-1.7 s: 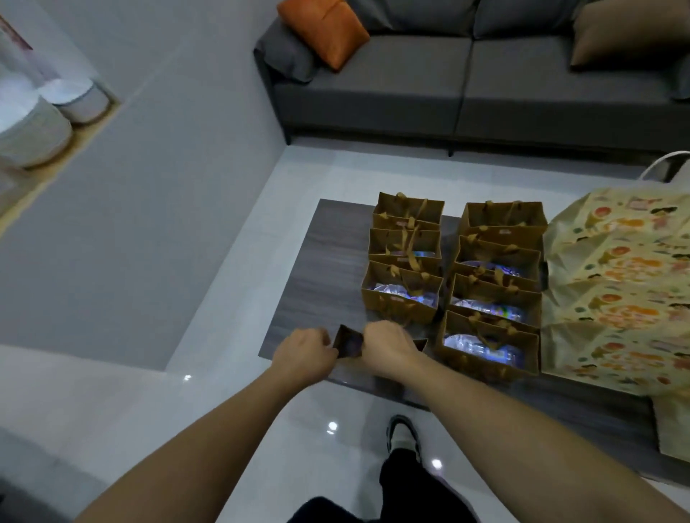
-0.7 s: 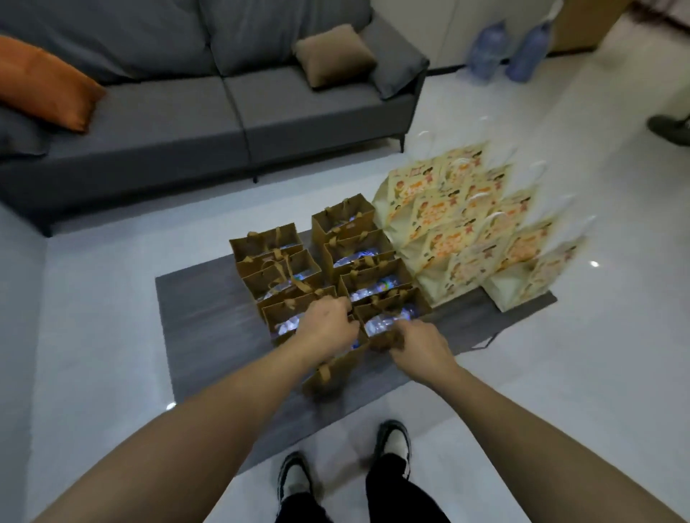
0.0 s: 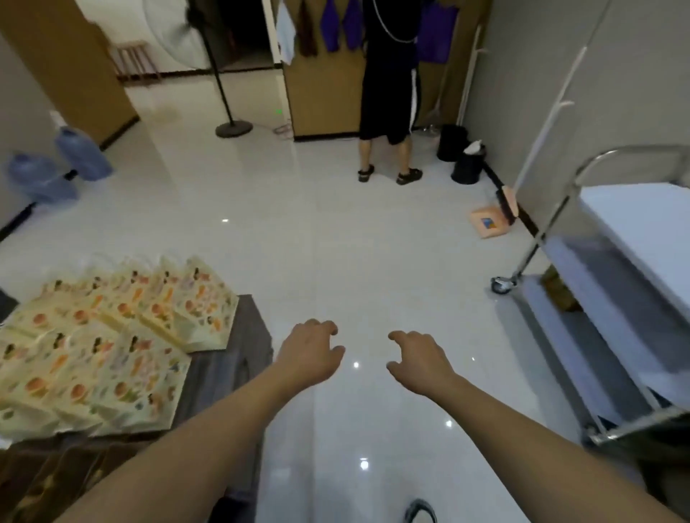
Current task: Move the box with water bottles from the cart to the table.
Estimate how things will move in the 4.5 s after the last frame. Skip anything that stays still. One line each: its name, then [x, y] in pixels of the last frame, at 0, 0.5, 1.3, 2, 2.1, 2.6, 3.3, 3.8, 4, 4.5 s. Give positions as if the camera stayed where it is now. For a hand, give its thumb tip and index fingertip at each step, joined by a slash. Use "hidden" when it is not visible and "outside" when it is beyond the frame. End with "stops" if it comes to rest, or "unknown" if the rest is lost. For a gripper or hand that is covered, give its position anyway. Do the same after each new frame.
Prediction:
brown paper bag with water bottle: [561, 289] [561, 289] [561, 289] [561, 289] [561, 289] [561, 289] [561, 283] [548, 283] [549, 286] [544, 282]
left hand: [342, 343]/[333, 327] [501, 276]/[492, 266] [512, 218]/[511, 217] [513, 252]/[512, 253] [505, 267]/[504, 267] [509, 293]/[510, 293] [550, 274]/[546, 274] [535, 273]/[538, 273] [535, 272]/[537, 273] [525, 275]/[530, 273]
right hand: [387, 360]/[391, 331] [524, 311]/[529, 292] [521, 246]/[534, 243] [519, 266]/[530, 269] [514, 274]/[526, 277] [521, 299]/[536, 297] [535, 297]/[536, 293] [533, 286]/[535, 277] [533, 291]/[541, 280] [526, 291]/[525, 293]

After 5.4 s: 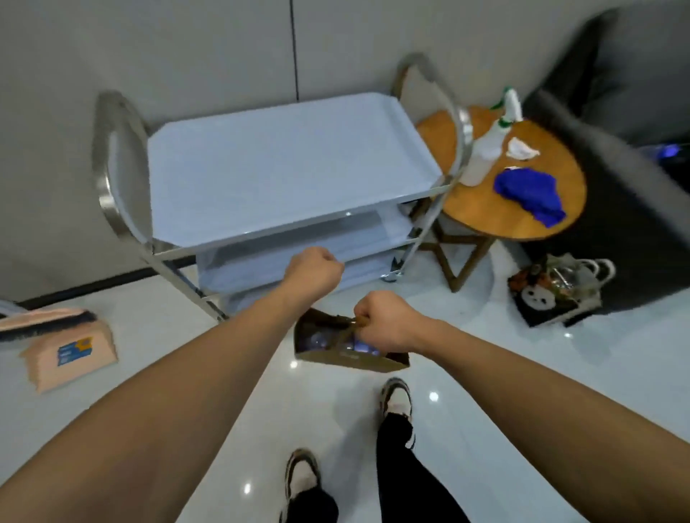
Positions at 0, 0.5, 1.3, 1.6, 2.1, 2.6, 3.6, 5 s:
brown paper bag with water bottle: [350, 343] outside outside outside outside outside outside hidden
left hand: [338, 266]/[340, 273] outside outside outside outside outside outside unknown
right hand: [366, 334]/[375, 336] outside outside outside outside outside outside unknown

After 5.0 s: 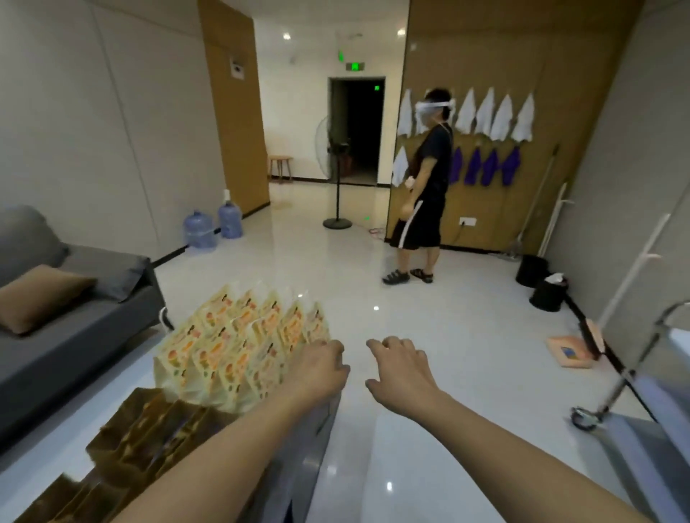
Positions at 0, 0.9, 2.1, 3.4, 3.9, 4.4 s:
left hand: [347, 361]/[341, 347] [613, 286]/[609, 276] [654, 356]/[654, 356] [660, 465]/[669, 463] [645, 443]/[651, 440] [640, 436]/[644, 433]
right hand: [368, 374]/[369, 340] [622, 309]/[634, 293] [661, 373]/[679, 378] [672, 484]/outside [669, 452]/outside [689, 450]/outside

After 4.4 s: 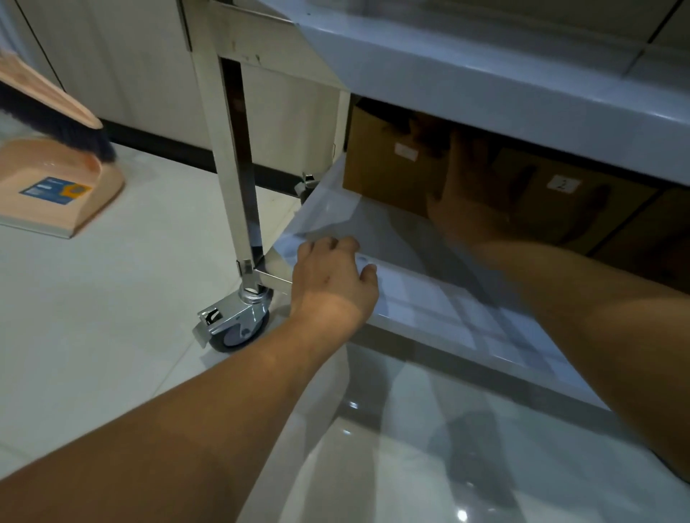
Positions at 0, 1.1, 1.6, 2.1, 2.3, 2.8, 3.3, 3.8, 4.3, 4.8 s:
brown paper bag with water bottle: [401, 162] [426, 192] [413, 189] [416, 214] [417, 236] [407, 265] hidden hidden hidden hidden
left hand: [371, 256]/[356, 238] [419, 237]/[435, 238] [397, 301]/[408, 295] [389, 346]/[415, 319] [372, 339]/[397, 315] [389, 435]/[409, 434] unknown
right hand: [430, 188]/[455, 125] [443, 277]/[455, 212] [455, 260]/[482, 180] [439, 300]/[431, 215] [425, 298]/[421, 258] [404, 445]/[420, 458] unknown

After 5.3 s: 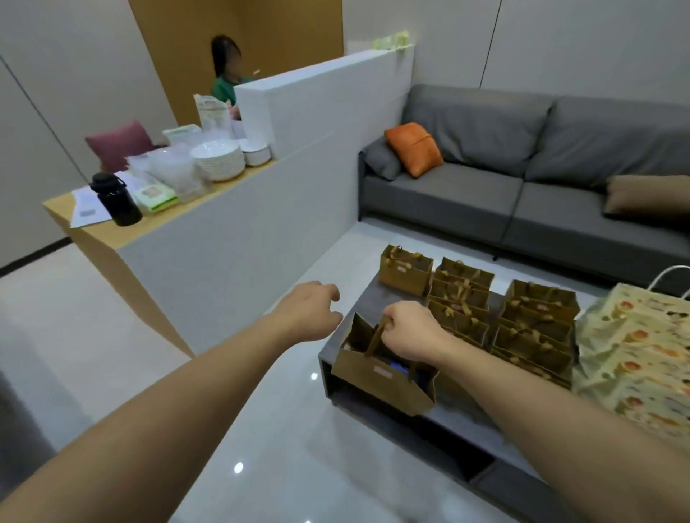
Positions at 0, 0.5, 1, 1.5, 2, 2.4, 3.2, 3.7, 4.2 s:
brown paper bag with water bottle: [385, 372] [378, 338] [383, 293] [394, 293] [393, 297] [393, 297] hidden hidden hidden
left hand: [338, 308]/[337, 291] [340, 267]/[338, 258] [360, 248]/[357, 246] [369, 249]/[366, 249] [387, 227]/[389, 228] [429, 249]/[439, 250] outside unknown
right hand: [391, 327]/[388, 336] [376, 282]/[372, 286] [381, 265]/[382, 265] [394, 257]/[395, 259] [403, 259]/[414, 255] [433, 283]/[459, 279] outside unknown

